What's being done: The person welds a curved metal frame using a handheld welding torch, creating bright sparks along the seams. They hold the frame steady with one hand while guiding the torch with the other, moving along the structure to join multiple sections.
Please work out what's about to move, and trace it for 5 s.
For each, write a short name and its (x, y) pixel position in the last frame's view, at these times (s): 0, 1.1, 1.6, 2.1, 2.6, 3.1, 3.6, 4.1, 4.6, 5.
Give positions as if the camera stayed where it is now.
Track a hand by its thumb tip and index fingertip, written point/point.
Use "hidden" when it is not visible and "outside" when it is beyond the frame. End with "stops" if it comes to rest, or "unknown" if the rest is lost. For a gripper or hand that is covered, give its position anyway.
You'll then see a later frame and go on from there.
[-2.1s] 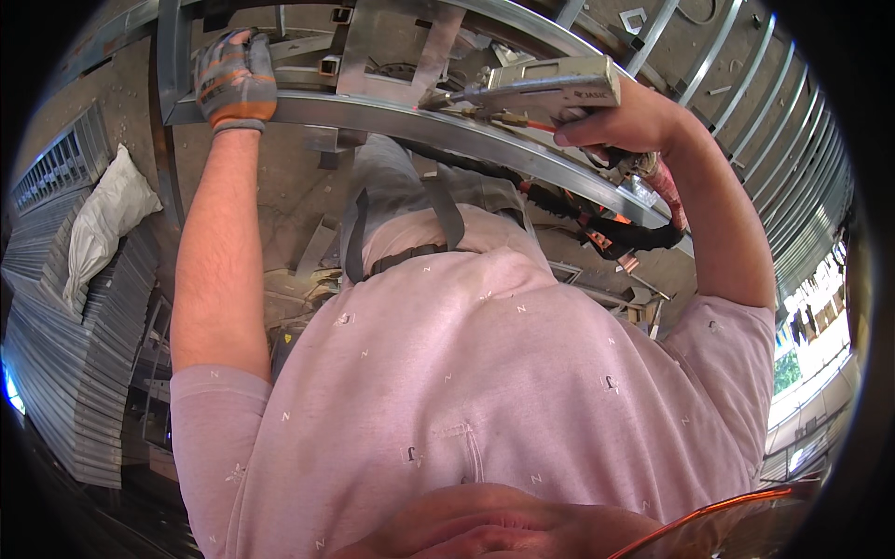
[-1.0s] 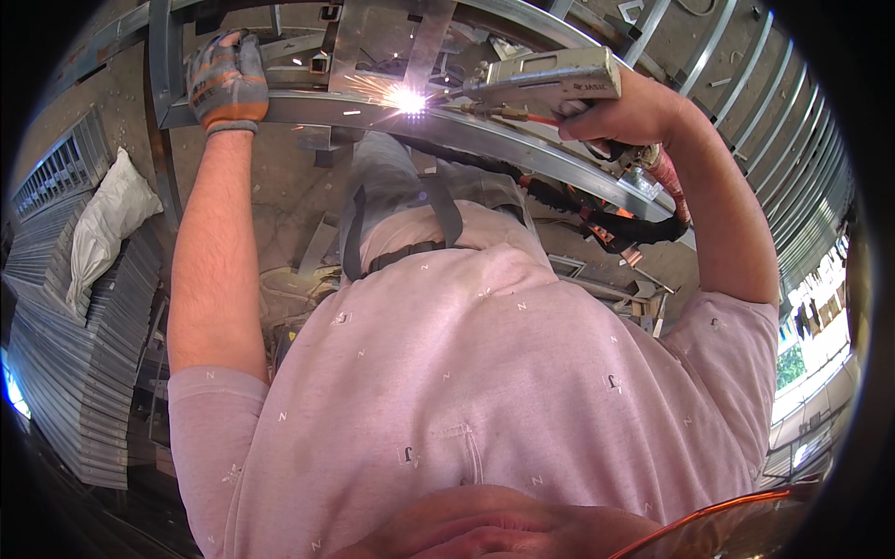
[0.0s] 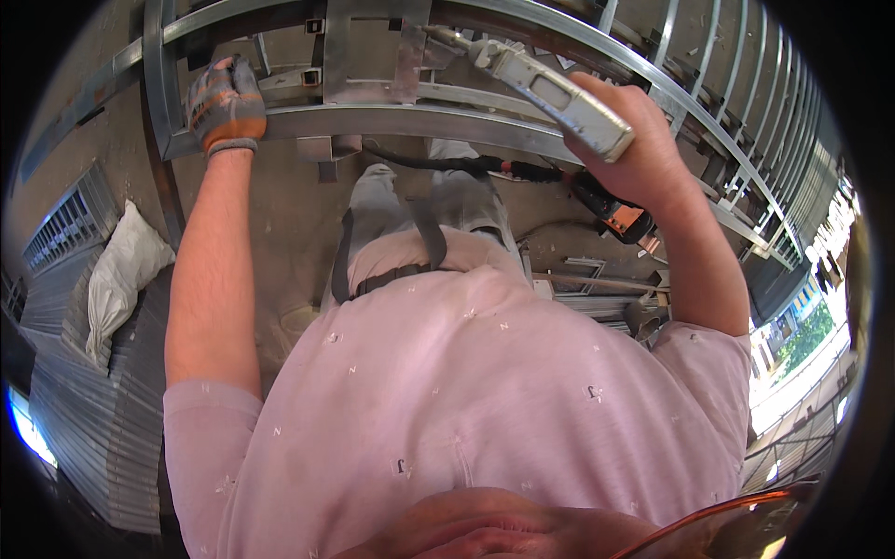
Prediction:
grey handheld welding torch: (552, 95) (512, 88) (511, 91) (517, 91) (509, 101) (427, 68) (425, 69) (423, 73) (425, 75) (443, 68)
left hand: (242, 63)/(231, 56) (255, 48)/(239, 31) (257, 37)/(242, 31) (257, 39)/(242, 31) (260, 35)/(241, 29) (262, 34)/(246, 27) (260, 51)/(249, 28) (264, 41)/(250, 27) (264, 33)/(253, 36) (263, 32)/(252, 38)
right hand: (570, 137)/(569, 104) (527, 109)/(534, 83) (526, 112)/(529, 84) (532, 115)/(532, 83) (523, 126)/(527, 93) (452, 92)/(448, 58) (453, 91)/(451, 62) (449, 95)/(448, 67) (423, 146)/(457, 65) (468, 92)/(464, 61)

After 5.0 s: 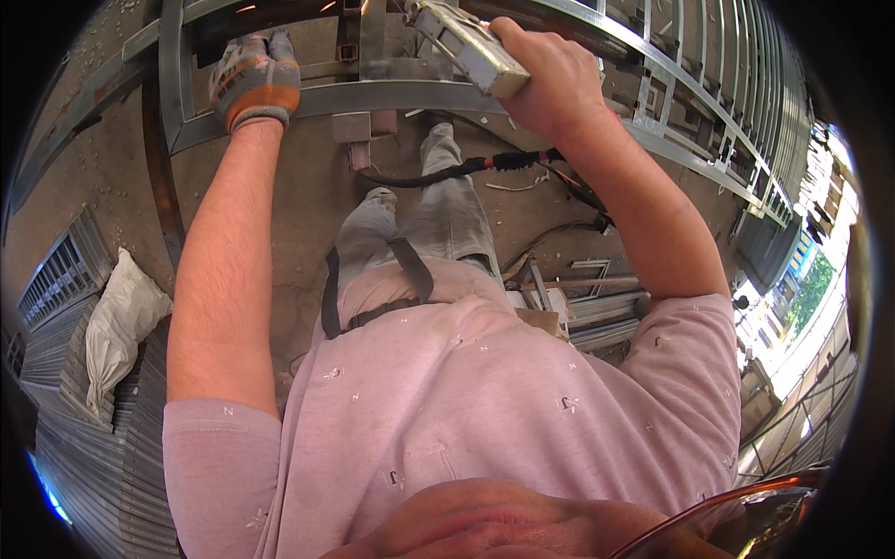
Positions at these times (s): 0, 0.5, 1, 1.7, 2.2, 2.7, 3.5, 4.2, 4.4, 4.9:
grey handheld welding torch: (473, 49) (575, 16) outside outside outside outside outside outside outside hidden
left hand: (278, 32)/(262, 42) (281, 46)/(263, 51) (287, 69)/(272, 73) (288, 84)/(272, 86) (288, 86)/(273, 89) (286, 85)/(272, 85) (283, 85)/(271, 84) (282, 87)/(269, 88) (278, 85)/(268, 86) (253, 63)/(238, 61)
right hand: (498, 70)/(493, 41) (566, 60)/(560, 30) outside outside outside outside outside outside outside unknown

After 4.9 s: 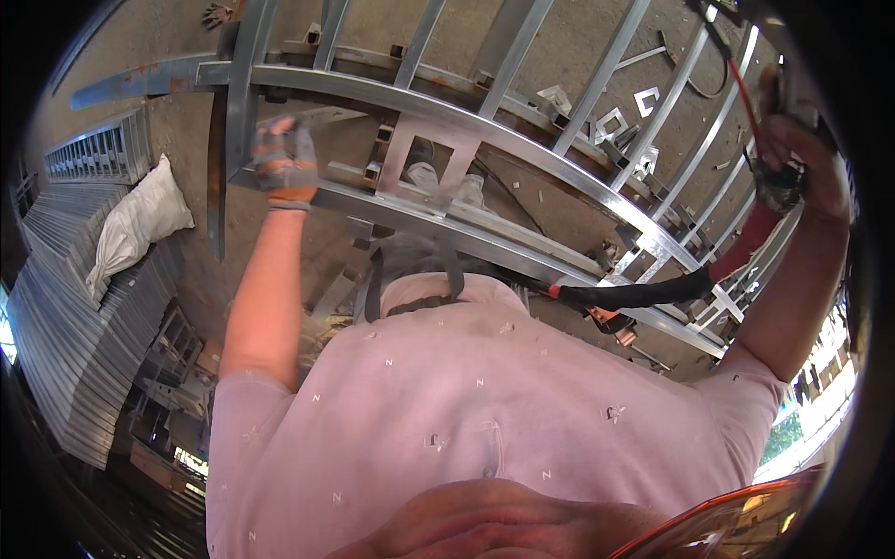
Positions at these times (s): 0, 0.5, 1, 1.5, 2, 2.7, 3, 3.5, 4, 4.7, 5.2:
grey handheld welding torch: (786, 77) (577, 60) (529, 56) (528, 57) (531, 58) (536, 63) (543, 65) (626, 95) (615, 115) stops
left hand: (310, 124)/(298, 116) outside outside outside outside outside outside outside (534, 4)/outside stops
right hand: (764, 118)/(747, 80) (586, 129)/(579, 113) (548, 118)/(537, 105) (548, 119)/(530, 101) (547, 119)/(527, 101) (557, 125)/(540, 106) (558, 125)/(539, 101) (630, 154)/(618, 133) (626, 180)/(615, 158) (619, 171)/(576, 123) (626, 172)/(583, 128)

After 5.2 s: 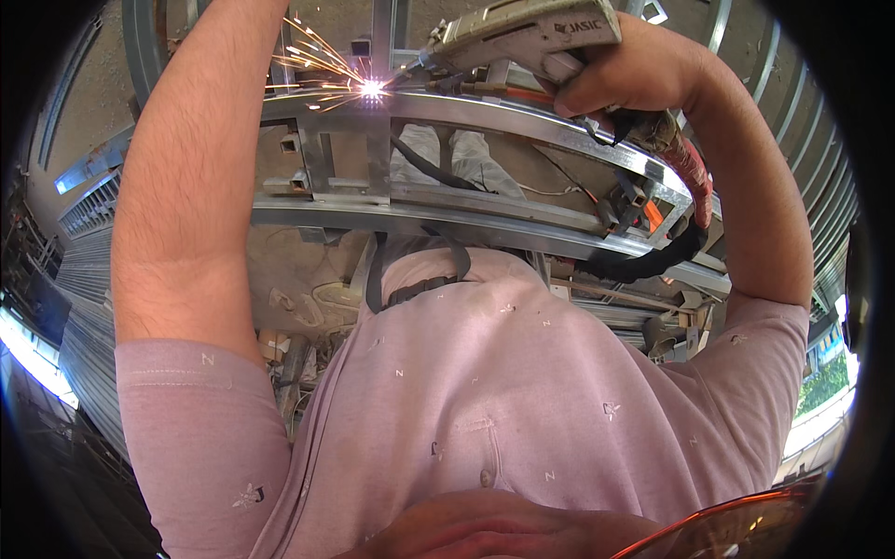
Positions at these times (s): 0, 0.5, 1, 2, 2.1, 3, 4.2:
grey handheld welding torch: (531, 31) (540, 35) (543, 36) (754, 149) (727, 119) (621, 55) (632, 60)
right hand: (573, 113)/(507, 62) (567, 115)/(492, 47) (562, 121)/(495, 46) (756, 229)/(750, 182) (737, 195)/(725, 150) (659, 133)/(621, 92) (651, 144)/(611, 74)

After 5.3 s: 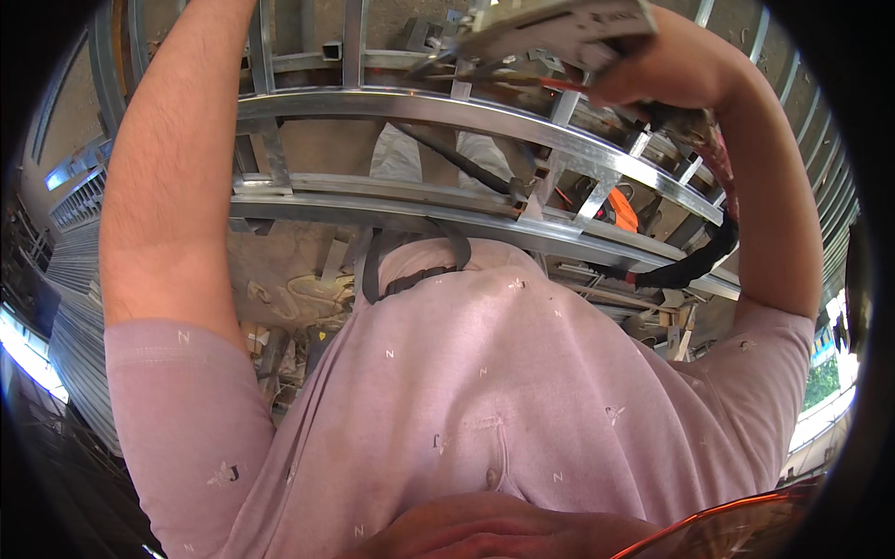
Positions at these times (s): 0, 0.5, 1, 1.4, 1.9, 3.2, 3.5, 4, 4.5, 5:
grey handheld welding torch: (559, 28) (625, 67) (597, 59) (608, 64) (609, 66) (633, 80) (716, 124) (682, 122) (682, 121) (689, 126)
right hand: (600, 100)/(571, 57) (654, 147)/(630, 104) (632, 138)/(608, 105) (636, 139)/(576, 82) (628, 139)/(574, 82) (664, 151)/(632, 107) (720, 197)/(707, 153) (700, 192)/(675, 149) (696, 191)/(666, 142) (704, 193)/(671, 144)

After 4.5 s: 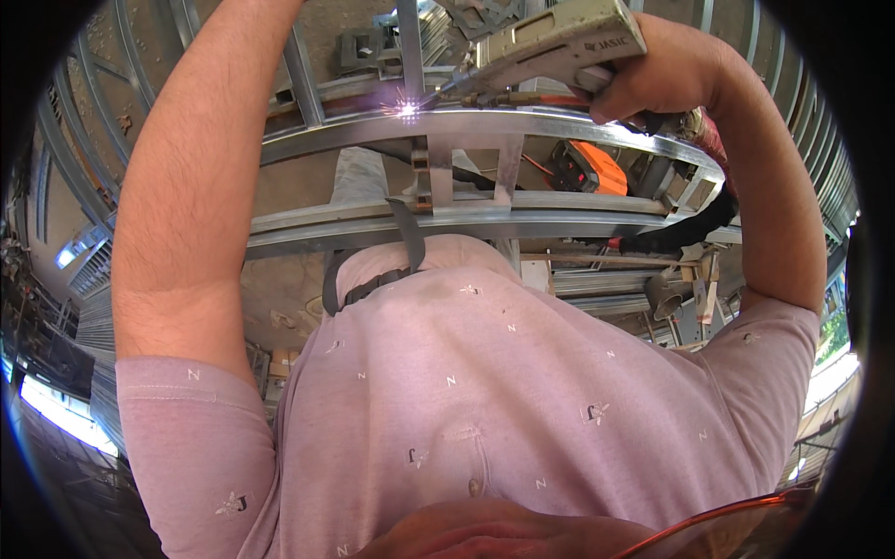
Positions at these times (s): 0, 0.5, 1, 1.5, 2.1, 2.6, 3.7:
grey handheld welding torch: (559, 45) (561, 47) (566, 48) (577, 52) (672, 75) (785, 327) (762, 157)
right hand: (605, 122)/(554, 77) (608, 120)/(553, 77) (612, 120)/(595, 101) (620, 126)/(580, 88) (688, 154)/(667, 97) (740, 368)/(762, 320) (760, 236)/(752, 184)

